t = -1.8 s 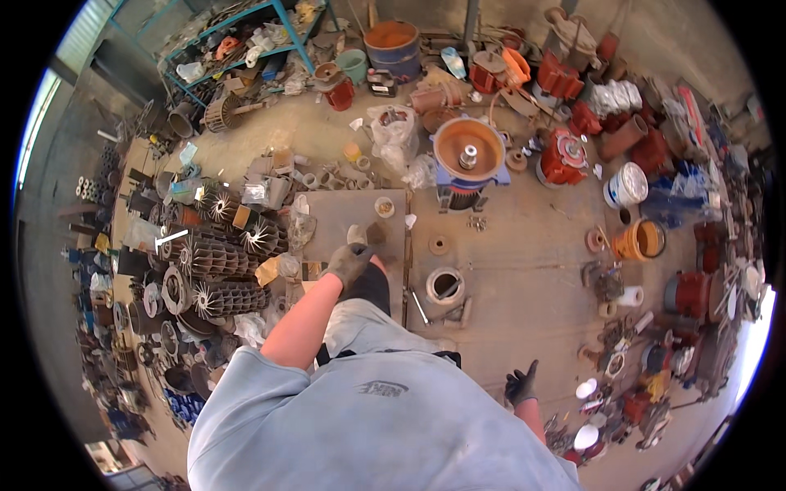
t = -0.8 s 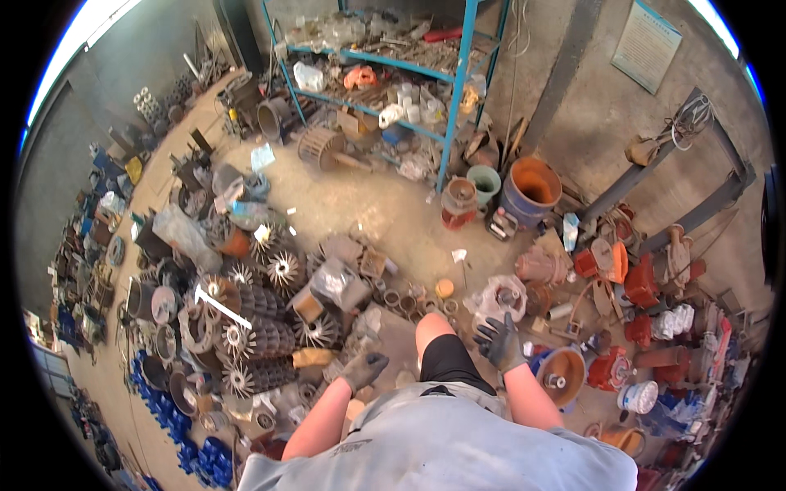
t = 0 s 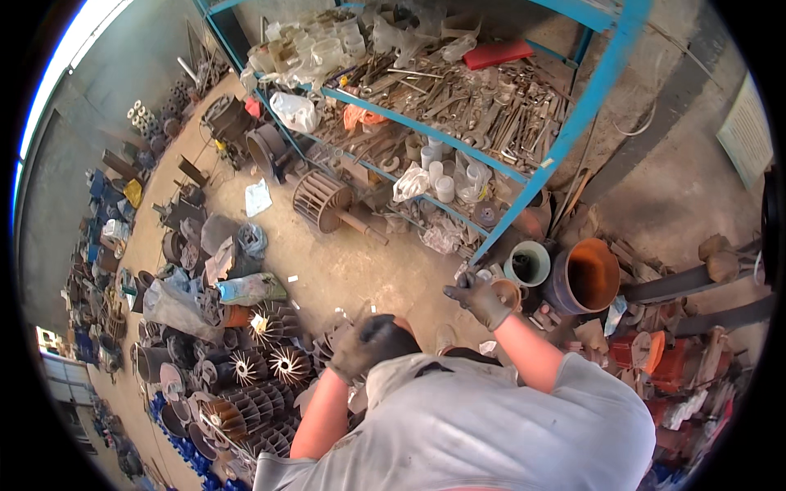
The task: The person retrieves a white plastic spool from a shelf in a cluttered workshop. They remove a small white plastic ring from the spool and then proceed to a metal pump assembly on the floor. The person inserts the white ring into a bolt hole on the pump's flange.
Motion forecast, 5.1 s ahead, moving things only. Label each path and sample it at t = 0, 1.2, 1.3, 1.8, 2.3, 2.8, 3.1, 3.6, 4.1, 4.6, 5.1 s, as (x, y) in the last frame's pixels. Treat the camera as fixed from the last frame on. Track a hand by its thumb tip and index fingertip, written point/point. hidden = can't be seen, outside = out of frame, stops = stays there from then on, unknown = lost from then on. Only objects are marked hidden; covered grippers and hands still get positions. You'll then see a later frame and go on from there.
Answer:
left hand: (389, 331)/(389, 322) (290, 160)/(297, 161) (284, 158)/(290, 159) (284, 131)/(291, 132) (279, 112)/(286, 113) (279, 101)/(286, 104) (275, 100)/(282, 101) (281, 76)/(291, 78) (302, 73)/(312, 70) outside outside
right hand: (444, 289)/(465, 292) (354, 111)/(362, 109) (320, 77)/(326, 69) (324, 72)/(324, 63) (334, 70)/(335, 72) (333, 73)/(335, 76) (330, 65)/(333, 66) (285, 69)/(290, 68) (305, 99)/(310, 96) (325, 106)/(330, 109) (332, 123)/(334, 125)

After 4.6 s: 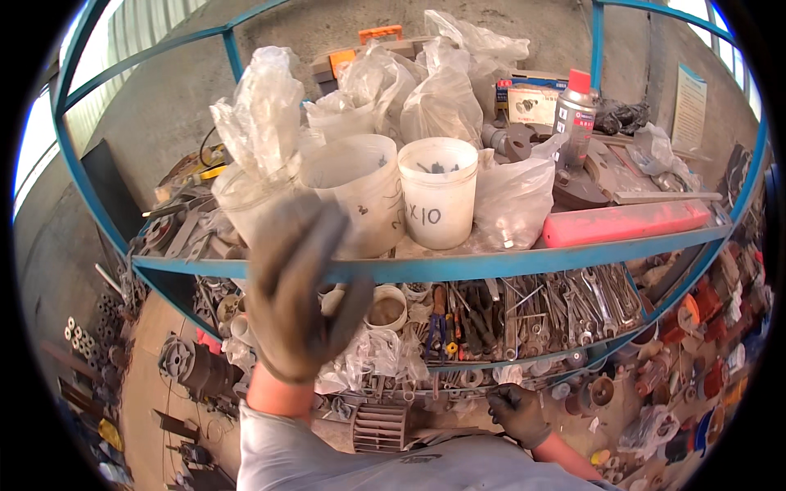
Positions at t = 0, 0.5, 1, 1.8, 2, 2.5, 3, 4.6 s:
white plastic tub of bolts: (360, 194) (332, 193) (338, 206) (338, 206) (338, 206) (338, 206) (338, 206) (335, 200)
large white tub with a plastic bag inside: (249, 205) (249, 205) (229, 187) (236, 228) (239, 229) (255, 218) (268, 226) (254, 234)
left hand: (368, 265)/(341, 212) (363, 244)/(344, 232) (313, 223)/(289, 177) (284, 275)/(267, 262) (287, 281)/(273, 268) (236, 211)/(218, 215) (309, 143)/(304, 126) (267, 167)/(266, 183)
right hand: (490, 400)/(492, 398) (507, 409)/(504, 407) (515, 399)/(509, 396) (508, 400)/(503, 399) (506, 400)/(501, 398) (510, 394)/(505, 388) (413, 257)/(400, 199) (388, 228)/(396, 203)

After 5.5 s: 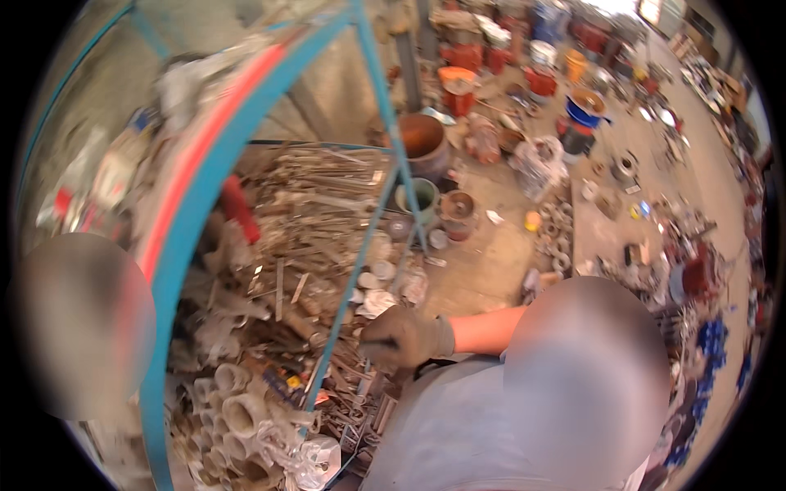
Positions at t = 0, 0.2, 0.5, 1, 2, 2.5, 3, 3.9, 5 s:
right hand: (370, 354)/(374, 351) (464, 280)/(462, 288) (512, 266)/(500, 260) (575, 205)/(572, 206) (677, 163)/(672, 163) (702, 144)/(699, 147) (725, 164)/(724, 164) (728, 140)/(728, 141) (712, 94)/(710, 89)

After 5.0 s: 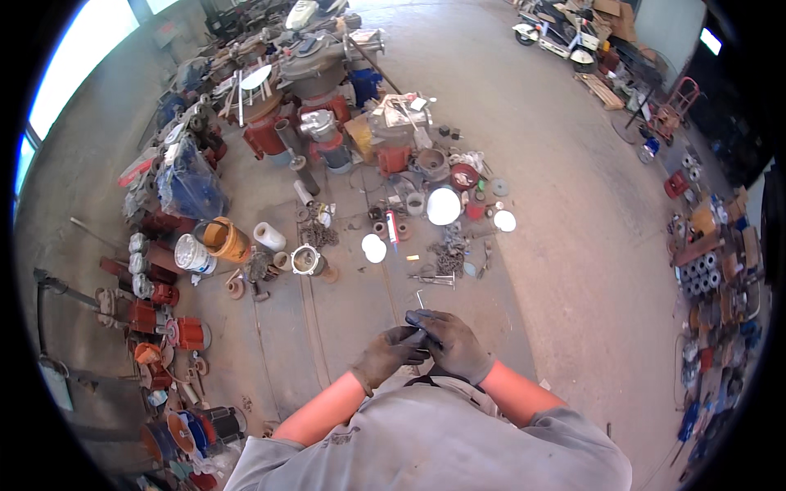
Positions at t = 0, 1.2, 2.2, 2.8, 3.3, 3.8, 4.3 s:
left hand: (417, 333)/(423, 334) (343, 279)/(357, 299) (325, 274)/(307, 252) (298, 264)/(299, 258) (274, 281)/(267, 266) (286, 296)/(265, 291) (281, 326)/(283, 319)
right hand: (423, 338)/(413, 315) (345, 292)/(341, 287) (319, 211)/(325, 213) (325, 220)/(321, 219) (285, 233)/(289, 226) (262, 274)/(266, 273) (269, 260)/(268, 257)

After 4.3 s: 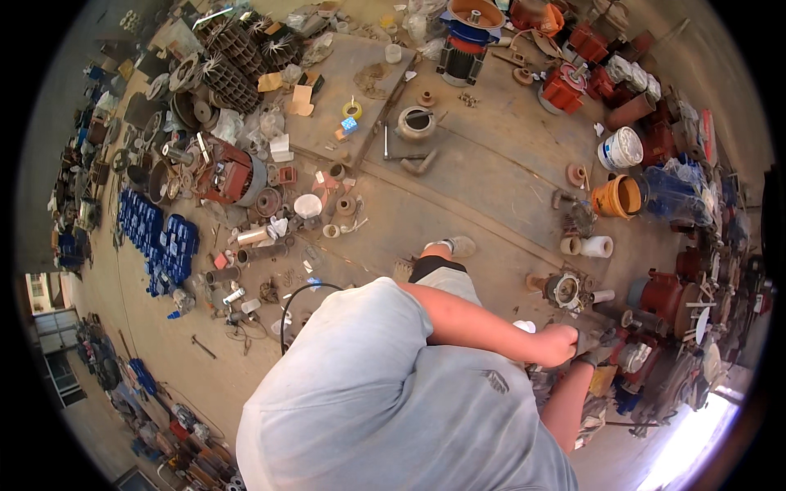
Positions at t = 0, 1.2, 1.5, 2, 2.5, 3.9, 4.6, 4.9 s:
left hand: (576, 348)/(576, 347) (466, 416)/(459, 413) (436, 449)/(434, 444) (377, 475)/(382, 468) (368, 449)/(376, 441) (406, 469)/(409, 459) (405, 449)/(399, 443) (419, 455)/(413, 454)
right hand: (607, 314)/(608, 306) (462, 431)/(458, 435) (417, 462)/(422, 450) (363, 475)/(378, 470) (377, 452)/(377, 449) (388, 486)/(389, 481) (402, 466)/(399, 472) (418, 464)/(414, 468)

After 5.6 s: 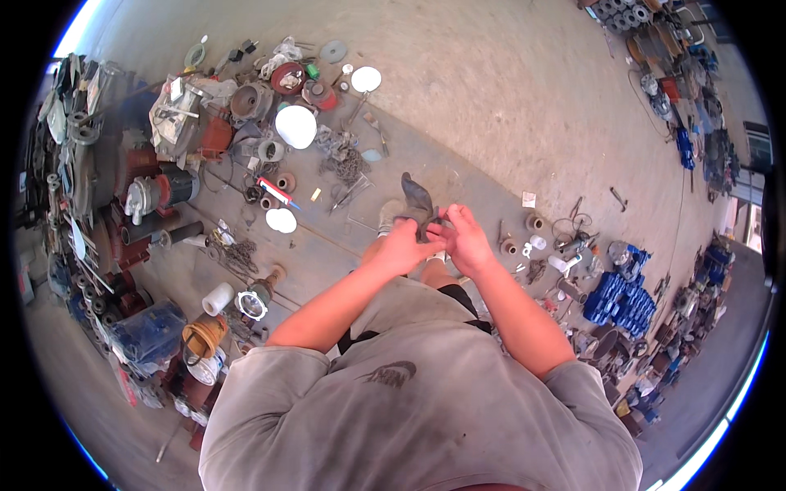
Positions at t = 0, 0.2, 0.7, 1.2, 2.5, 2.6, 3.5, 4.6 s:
white plastic tape spool: (527, 248) (527, 248) (527, 248) (527, 248) (512, 245) (493, 260) (470, 254) (460, 274)
small metal bolt: (486, 272) (494, 281) (511, 302) hidden hidden hidden hidden hidden
left hand: (434, 241)/(427, 226) (413, 228)/(404, 223) (324, 182)/(312, 184) (413, 265)/(396, 249) (399, 251)/(398, 236) (407, 261)/(408, 246) (472, 269)/(481, 241) (461, 272)/(467, 272)
right hand: (453, 206)/(446, 212) (453, 212)/(441, 215) (518, 298)/(513, 296) (523, 291)/(516, 291) (505, 254)/(511, 252) (490, 270)/(494, 270) (467, 259)/(470, 257) (459, 280)/(460, 268)

